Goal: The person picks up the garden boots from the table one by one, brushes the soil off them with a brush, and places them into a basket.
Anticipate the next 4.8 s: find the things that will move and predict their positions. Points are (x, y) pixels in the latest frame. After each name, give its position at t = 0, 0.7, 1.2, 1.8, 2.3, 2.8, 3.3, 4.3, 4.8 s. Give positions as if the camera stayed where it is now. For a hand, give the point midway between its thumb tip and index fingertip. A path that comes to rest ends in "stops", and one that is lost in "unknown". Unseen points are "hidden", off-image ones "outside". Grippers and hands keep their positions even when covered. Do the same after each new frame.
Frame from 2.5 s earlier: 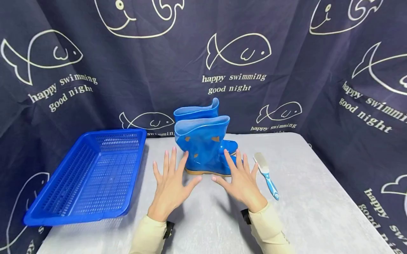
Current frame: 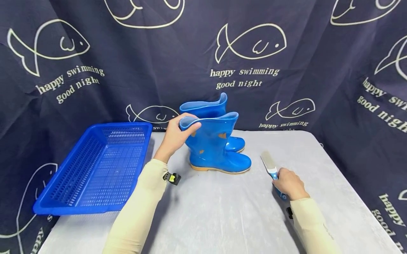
blue rubber garden boot: (212, 147) (215, 147) (216, 152) (220, 173) (232, 182) (227, 183) (224, 175) (221, 174) (221, 174)
white brush with blue handle: hidden (281, 173) (287, 174) (282, 171) (277, 170) (276, 170) (274, 159) (265, 146) (244, 145)
left hand: (202, 122) (207, 117) (211, 117) (217, 131) (221, 139) (216, 138) (208, 129) (201, 130) (199, 129)

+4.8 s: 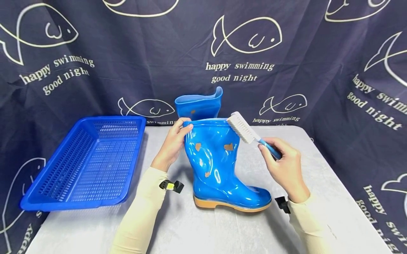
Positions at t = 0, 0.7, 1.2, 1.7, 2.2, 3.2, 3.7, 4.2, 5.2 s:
white brush with blue handle: (254, 137) (235, 143) (227, 147) (226, 154) (226, 147) (225, 150) (227, 146) (226, 161) (231, 169)
right hand: (265, 144) (247, 147) (238, 149) (238, 155) (237, 150) (237, 154) (239, 150) (239, 164) (244, 172)

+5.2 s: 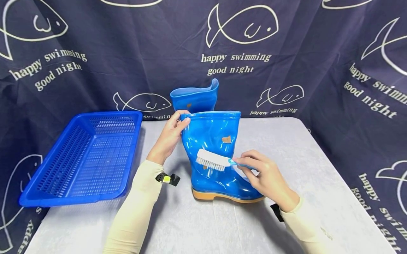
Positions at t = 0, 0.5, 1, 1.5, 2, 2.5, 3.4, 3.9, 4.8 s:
white brush with blue handle: (228, 162) (229, 169) (232, 162) (234, 172) (231, 166) (235, 169) (229, 164) (230, 172) (230, 166)
right hand: (241, 164) (243, 171) (245, 166) (247, 173) (245, 169) (249, 171) (242, 167) (242, 172) (243, 169)

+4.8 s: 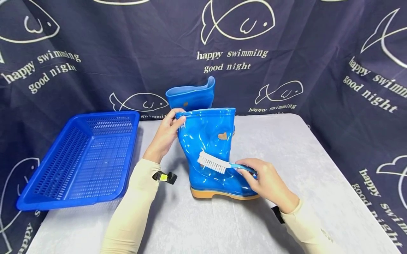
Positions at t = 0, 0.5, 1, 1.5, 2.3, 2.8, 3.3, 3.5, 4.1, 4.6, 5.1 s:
white brush with blue handle: (228, 165) (229, 165) (231, 160) (230, 170) (233, 173) (230, 164) (232, 166) (234, 157) (249, 130) (250, 141) (252, 144)
right hand: (241, 168) (242, 167) (245, 164) (242, 170) (246, 173) (242, 167) (246, 168) (248, 159) (263, 134) (264, 143) (266, 146)

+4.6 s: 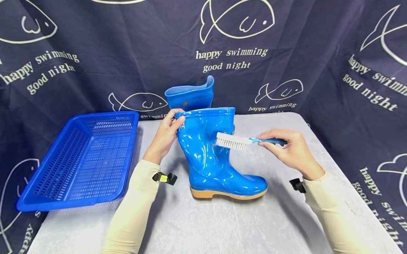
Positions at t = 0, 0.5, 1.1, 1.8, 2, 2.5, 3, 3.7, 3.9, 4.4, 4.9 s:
white brush with blue handle: (250, 140) (252, 143) (247, 138) (246, 139) (248, 141) (244, 141) (250, 135) (249, 139) (244, 147) (245, 144) (249, 134)

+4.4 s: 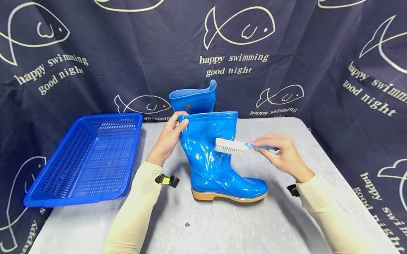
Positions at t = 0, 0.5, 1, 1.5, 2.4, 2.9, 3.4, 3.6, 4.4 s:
white brush with blue handle: (246, 146) (249, 136) (246, 151) (248, 145) (238, 161) (247, 161) (269, 158) (274, 159) (280, 155)
left hand: (191, 118) (192, 118) (192, 118) (191, 118) (191, 118) (199, 118) (215, 118) (223, 118) (243, 117)
right hand: (259, 148) (262, 141) (260, 153) (260, 149) (250, 163) (260, 164) (282, 165) (288, 165) (291, 161)

